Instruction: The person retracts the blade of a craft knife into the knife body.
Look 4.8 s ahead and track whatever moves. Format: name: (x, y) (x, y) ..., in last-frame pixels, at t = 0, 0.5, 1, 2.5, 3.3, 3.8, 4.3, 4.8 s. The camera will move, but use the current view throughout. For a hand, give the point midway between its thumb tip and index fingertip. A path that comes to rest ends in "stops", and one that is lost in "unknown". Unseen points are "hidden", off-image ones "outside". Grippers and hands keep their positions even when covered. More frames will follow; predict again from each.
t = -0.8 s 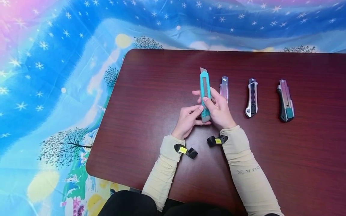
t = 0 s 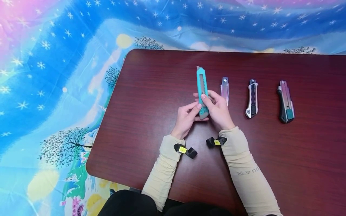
teal craft knife: (202, 93) (201, 93) (199, 93) (198, 93) (195, 91) (194, 88) (194, 91) (194, 94)
left hand: (205, 103) (203, 102) (202, 101) (200, 101) (195, 98) (192, 97) (192, 99) (192, 101)
right hand: (203, 94) (200, 96) (197, 96) (196, 98) (197, 95) (197, 95) (196, 99) (193, 102)

